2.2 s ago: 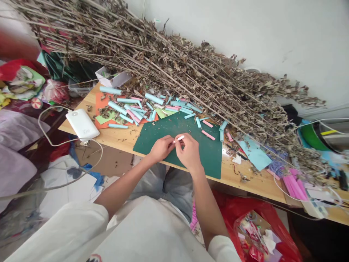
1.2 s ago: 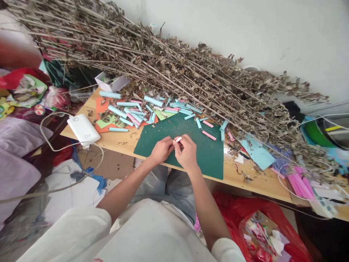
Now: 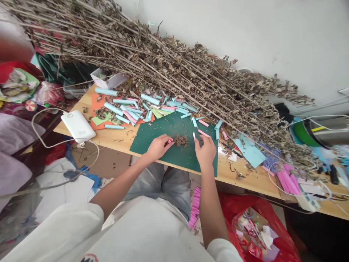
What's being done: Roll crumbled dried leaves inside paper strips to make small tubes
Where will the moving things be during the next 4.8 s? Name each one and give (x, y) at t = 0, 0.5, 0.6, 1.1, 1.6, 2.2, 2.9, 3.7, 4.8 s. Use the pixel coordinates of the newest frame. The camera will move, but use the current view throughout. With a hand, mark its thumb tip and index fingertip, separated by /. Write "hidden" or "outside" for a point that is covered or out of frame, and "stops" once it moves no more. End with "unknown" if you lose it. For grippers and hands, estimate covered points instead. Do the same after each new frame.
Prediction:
crumbled dried leaves: (181, 140) (179, 140) (179, 140) (179, 140) (177, 138) (174, 138) stops
right hand: (195, 139)/(196, 137) (185, 142)/(182, 141) (186, 142)/(184, 140) (180, 143)/(178, 142) (181, 140)/(180, 139) (176, 141)/(172, 138) (177, 141)/(171, 140) (174, 143)/(171, 139) (176, 140)/(173, 139)

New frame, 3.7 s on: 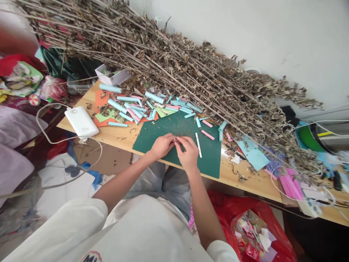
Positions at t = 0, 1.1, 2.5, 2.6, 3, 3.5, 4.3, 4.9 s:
white rolled paper stick: (198, 145) (198, 145) (198, 145) (198, 145) (198, 145) (199, 142) (191, 146) (184, 140)
right hand: (178, 143)/(175, 139) (180, 140)/(177, 139) (179, 143)/(176, 141) (178, 143)/(176, 140) (178, 144)/(175, 141) (196, 142)/(197, 141) (194, 145)/(187, 144) (180, 138)/(177, 141)

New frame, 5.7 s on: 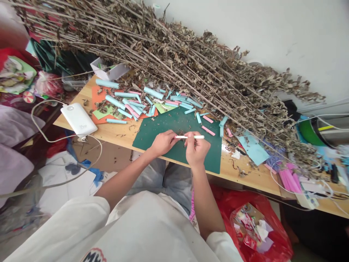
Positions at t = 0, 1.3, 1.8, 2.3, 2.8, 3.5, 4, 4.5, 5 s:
white rolled paper stick: (190, 137) (184, 134) (183, 133) (186, 133) (183, 131) (187, 132) (188, 133) (202, 132) (202, 133)
pink paper tube: (176, 137) (175, 136) (175, 137) (176, 136) (174, 135) (175, 135) (174, 137) (174, 137) (163, 127)
left hand: (179, 138)/(176, 140) (178, 138)/(175, 140) (177, 138)/(175, 140) (177, 138)/(175, 140) (176, 138)/(175, 140) (176, 137)/(174, 140) (177, 138)/(174, 139) (177, 137)/(179, 136) (168, 126)/(166, 119)
right hand: (190, 134)/(185, 136) (180, 132)/(176, 137) (180, 131)/(176, 135) (181, 131)/(176, 135) (179, 130)/(176, 136) (180, 130)/(176, 136) (184, 129)/(178, 135) (201, 142)/(196, 134) (182, 139)/(179, 135)

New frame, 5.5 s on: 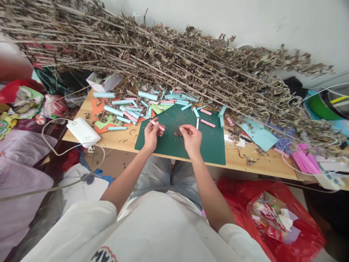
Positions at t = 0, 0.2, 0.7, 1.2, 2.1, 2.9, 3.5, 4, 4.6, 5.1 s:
pink paper tube: (158, 126) (167, 129) (164, 127) (167, 129) (169, 131) (172, 135) (173, 134) (170, 132) (172, 133) (170, 135)
left hand: (159, 122)/(159, 118) (171, 129)/(170, 124) (165, 122)/(167, 124) (167, 123)/(169, 125) (176, 131)/(174, 131) (175, 136)/(174, 138) (174, 135)/(173, 138) stops
right hand: (180, 128)/(179, 128) (183, 127)/(183, 127) (180, 133)/(181, 132) (177, 134)/(178, 133) (176, 137)/(177, 137) (175, 134)/(173, 134) (181, 135)/(179, 131) (178, 132)/(177, 133) (175, 132)/(173, 131) (172, 133)/(169, 125)

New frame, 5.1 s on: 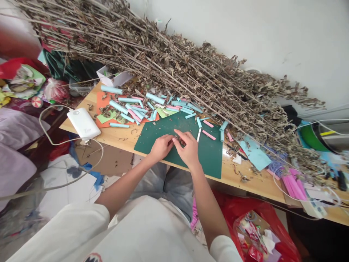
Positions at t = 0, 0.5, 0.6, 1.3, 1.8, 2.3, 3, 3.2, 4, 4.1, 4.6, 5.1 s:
white rolled paper stick: (198, 135) (198, 135) (198, 135) (198, 135) (198, 135) (200, 138) (196, 148) (191, 146) (181, 136) (179, 136) (181, 137) (203, 143)
right hand: (176, 139)/(174, 130) (179, 137)/(176, 137) (178, 138)/(177, 138) (178, 140)/(176, 140) (177, 141)/(177, 138) (197, 144)/(199, 145) (212, 153)/(210, 152) (205, 152)/(203, 150) (185, 132)/(181, 132) (182, 132)/(178, 133) (183, 135)/(179, 137) (201, 147)/(199, 142)

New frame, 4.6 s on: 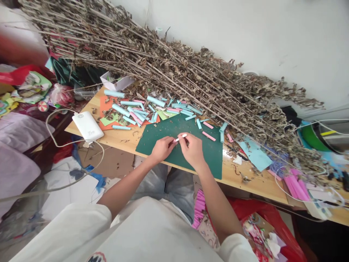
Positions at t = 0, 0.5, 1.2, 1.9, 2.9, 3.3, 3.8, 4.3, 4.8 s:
white rolled paper stick: (181, 138) (202, 143) (200, 139) stops
crumbled dried leaves: (186, 140) (186, 140) (186, 140) hidden hidden hidden hidden (178, 141) (186, 141)
right hand: (183, 136)/(179, 138) (201, 148)/(199, 143) (195, 142)/(192, 141) (179, 142)/(175, 141) (178, 142)/(176, 142) (175, 142)/(175, 133) (179, 140)/(175, 140) (178, 143)/(179, 139) (197, 143)/(198, 140)

